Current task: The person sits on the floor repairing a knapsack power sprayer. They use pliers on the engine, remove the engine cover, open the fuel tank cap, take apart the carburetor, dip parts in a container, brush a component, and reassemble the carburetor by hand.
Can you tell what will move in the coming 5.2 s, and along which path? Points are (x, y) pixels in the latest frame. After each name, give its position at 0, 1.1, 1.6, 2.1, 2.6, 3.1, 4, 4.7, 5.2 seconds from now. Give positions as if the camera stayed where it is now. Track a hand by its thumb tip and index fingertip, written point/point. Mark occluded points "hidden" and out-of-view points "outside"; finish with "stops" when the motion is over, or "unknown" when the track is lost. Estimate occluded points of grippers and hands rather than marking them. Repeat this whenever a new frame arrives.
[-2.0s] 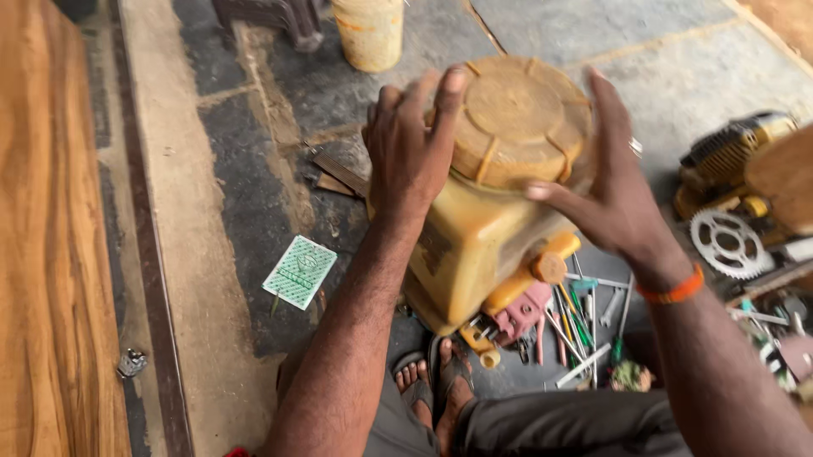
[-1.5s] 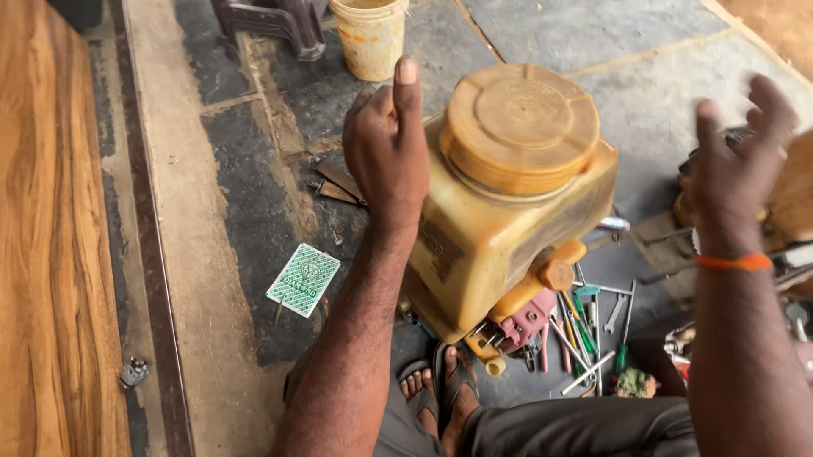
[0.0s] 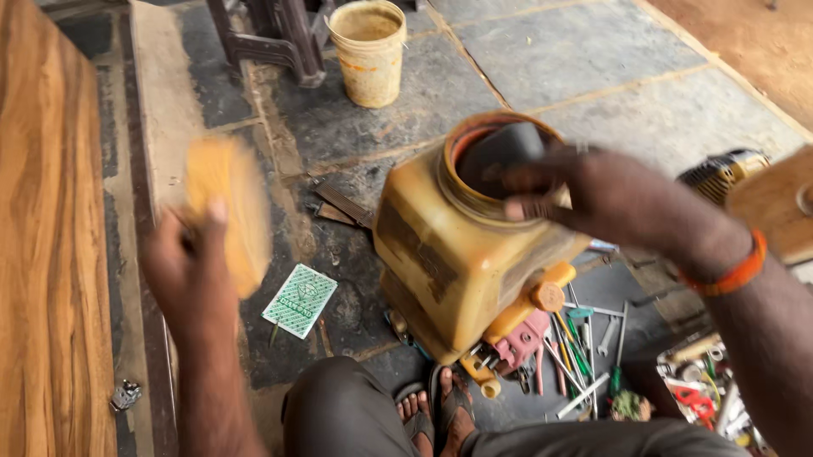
round yellow tank lid: (229, 216) (256, 434) stops
red-orange strainer basket: (499, 155) (499, 155) (499, 155) (499, 155) (520, 129) (517, 123) (360, 303) (288, 297) (301, 343)
black plastic air filter cover: (503, 155) (503, 155) (503, 155) (503, 155) (524, 127) (519, 124) (367, 280) (562, 239) (588, 379)
metal carburetor body: hidden hidden hidden hidden hidden hidden hidden (290, 312) (304, 343)
left hand: (230, 215)/(224, 234) (281, 324)/(291, 317) (264, 414)/(255, 417) (417, 252)/(398, 203) (511, 198)/(507, 191) (469, 201)/(489, 195) (336, 363)/(338, 346) (280, 363)/(284, 341) (322, 372)/(320, 365)
right hand: (508, 213)/(504, 186) (534, 212)/(524, 188) unknown

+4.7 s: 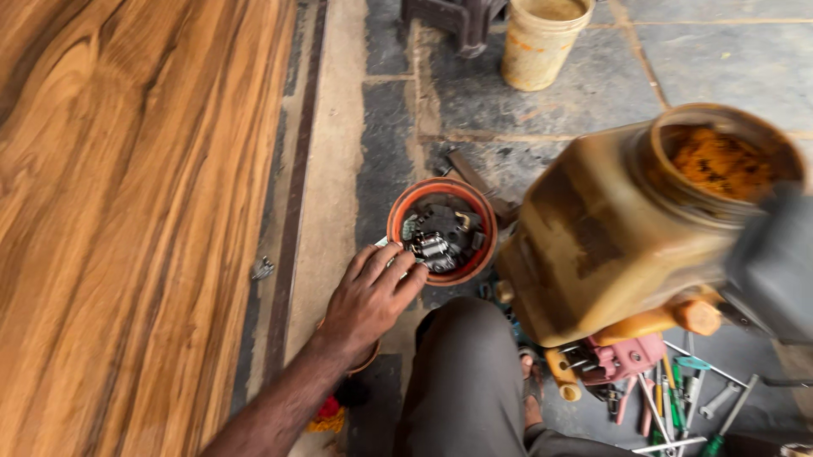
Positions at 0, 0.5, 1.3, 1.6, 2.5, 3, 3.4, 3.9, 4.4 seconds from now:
red-orange strainer basket: (441, 231) (402, 286) (396, 306) stops
black plastic air filter cover: (775, 260) (681, 440) hidden hidden hidden hidden hidden (633, 430) (633, 430)
metal carburetor body: (432, 246) (403, 287) (399, 298) (400, 301) (396, 298) (528, 290) (627, 350) (650, 374) (624, 373)
left hand: (410, 286)/(420, 268) (409, 318)/(410, 311) (414, 314)/(405, 305) (418, 318)/(401, 311) (393, 298)/(394, 290) (509, 317)/(520, 266) (627, 367)/(630, 330) (636, 380)/(653, 352) (616, 360)/(629, 358)
right hand: (787, 246)/(739, 218) (675, 423)/(683, 408) outside/(600, 425) (596, 456)/(601, 438) (580, 442)/(589, 437) (580, 410)/(575, 381) (609, 399)/(647, 354) (646, 404)/(675, 373) (631, 406)/(651, 372)

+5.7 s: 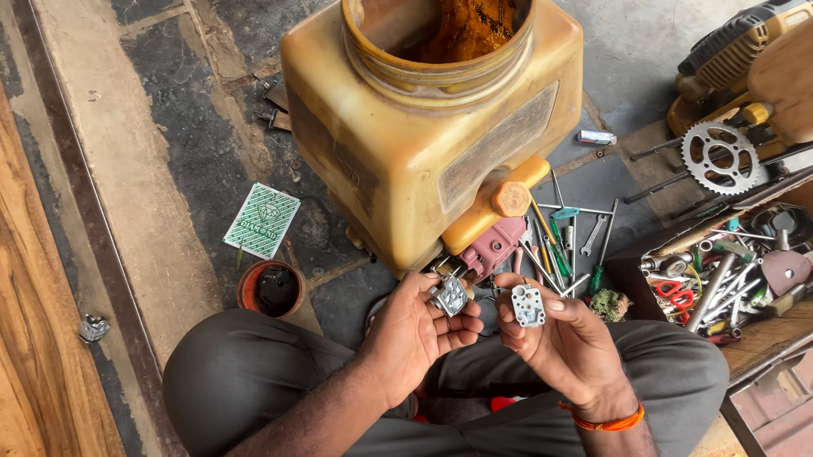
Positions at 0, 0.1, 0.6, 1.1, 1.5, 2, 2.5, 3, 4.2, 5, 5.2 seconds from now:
metal carburetor body: (448, 296) (449, 297) (447, 301) (455, 306) (462, 306) (473, 306) (474, 307) (472, 312) (471, 313) (461, 302) (452, 293)
metal carburetor cover plate: (527, 305) (526, 304) (518, 307) (490, 302) (486, 305) (496, 307) (495, 307) (492, 312) (488, 314) hidden hidden
long thin metal screw: hidden hidden hidden (511, 296) (507, 312) (512, 313) (511, 311) (502, 311) (497, 302) hidden hidden
left hand: (428, 274)/(462, 288) (428, 275)/(459, 290) (429, 279)/(460, 294) (439, 286)/(459, 299) (444, 289)/(463, 296) (466, 295)/(475, 287) (479, 303)/(484, 296) (479, 306)/(484, 300) (473, 300)/(484, 295) (472, 291)/(475, 285) (471, 297)/(465, 281)
right hand: (553, 304)/(499, 282) (551, 303)/(500, 281) (540, 308)/(503, 290) (485, 320)/(482, 287) (479, 323)/(479, 291) (493, 327)/(485, 291) (504, 329)/(501, 286) (501, 326)/(499, 311) (499, 312)/(496, 279) (463, 353)/(477, 265) (534, 296)/(530, 247)

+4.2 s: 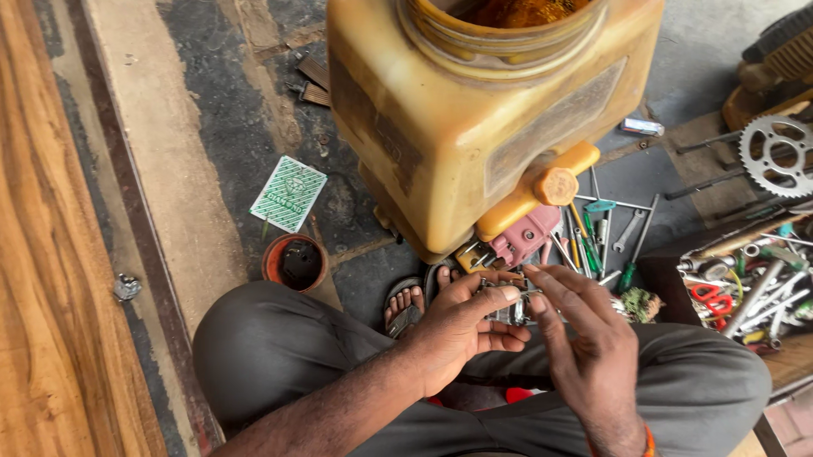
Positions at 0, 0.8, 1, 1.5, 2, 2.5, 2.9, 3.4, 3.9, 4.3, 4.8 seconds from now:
metal carburetor body: (503, 302) (493, 290) (485, 281) (491, 278) (509, 280) (499, 279) (506, 291) (505, 289) (505, 290) (504, 281) (503, 272)
metal carburetor cover plate: (521, 305) hidden hidden hidden (527, 281) (518, 279) hidden hidden hidden hidden (524, 272)
long thin metal screw: (532, 293) hidden hidden hidden hidden hidden hidden (525, 307) (523, 314) hidden hidden
left hand: (505, 289)/(516, 285) (506, 280)/(508, 274) (506, 286)/(497, 269) (513, 292)/(506, 268) (495, 253)/(517, 265) (496, 262)/(507, 261) (514, 282)/(518, 279) (515, 285)/(513, 279) (520, 294)/(514, 279) (510, 267)/(516, 267) (478, 250)/(512, 246)
right hand: (534, 304)/(533, 270) (493, 343)/(514, 254) (573, 291)/(570, 238) (509, 309)/(521, 308) (497, 303)/(502, 299) (521, 302)/(527, 300) (590, 304)/(575, 296) (551, 313)/(537, 308) (536, 317)/(530, 312) (548, 285)/(552, 270) (499, 237)/(525, 179)

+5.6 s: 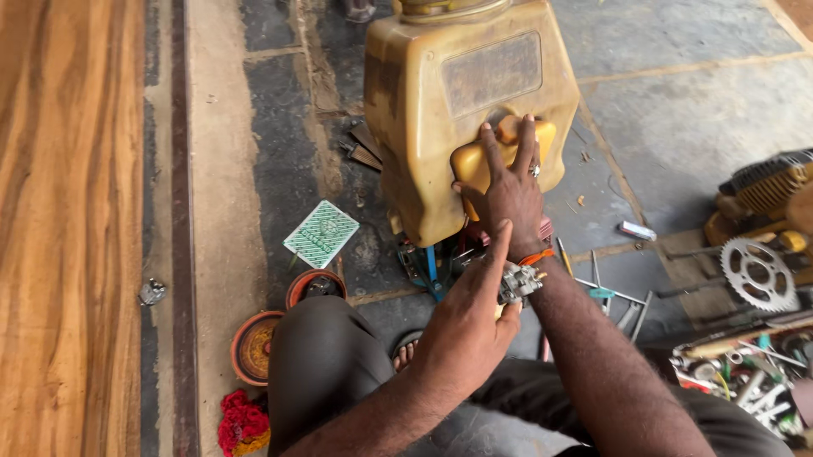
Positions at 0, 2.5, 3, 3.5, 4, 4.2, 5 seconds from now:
yellow knapsack power sprayer: (467, 121) hidden hidden (486, 183) (484, 145) (488, 156) (488, 156)
metal carburetor body: (518, 282) hidden hidden hidden (496, 91) (515, 166) (524, 325)
metal carburetor cover plate: hidden hidden hidden hidden (510, 94) (516, 144) (539, 335)
right hand: (455, 194)/(485, 127) (485, 447)/(490, 443) (512, 326)/(514, 318) (512, 343)/(515, 343) (571, 307)/(566, 307) (582, 313)/(572, 304) (577, 342)/(560, 337)

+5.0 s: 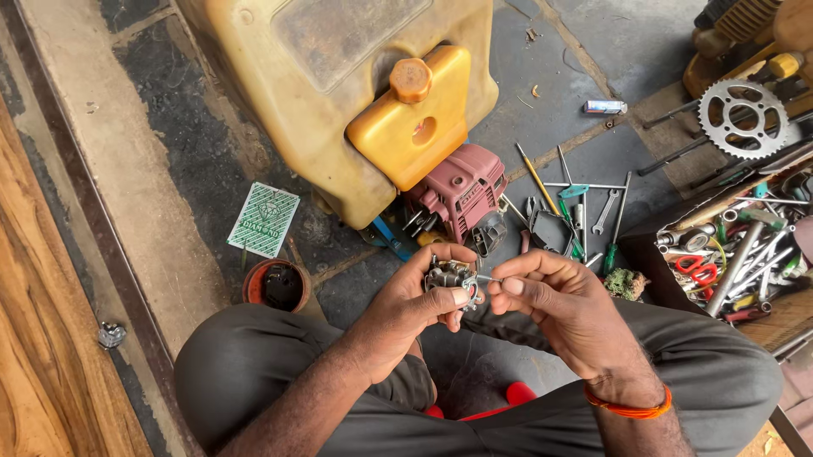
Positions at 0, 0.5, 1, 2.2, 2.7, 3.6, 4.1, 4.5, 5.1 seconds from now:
metal carburetor body: (452, 282) (456, 290) (460, 297) (452, 305) (452, 302) (472, 294) (483, 299) (483, 299) (489, 294)
metal carburetor cover plate: (471, 288) (476, 296) (478, 303) hidden (467, 305) hidden hidden hidden hidden
left hand: (459, 294)/(470, 263) (465, 305)/(472, 269) (467, 296)/(478, 279) (455, 309)/(460, 292) (456, 293)/(466, 283) (482, 309)/(471, 271) (490, 318)/(481, 278) (492, 317)/(481, 276) (482, 320)/(472, 272)
right hand: (519, 281)/(503, 277) (507, 297)/(494, 286) (497, 297)/(491, 294) (484, 308)/(485, 299) (487, 301)/(480, 293) (490, 298)/(479, 272) (497, 305)/(485, 274) (498, 302)/(484, 275) (502, 302)/(499, 274)

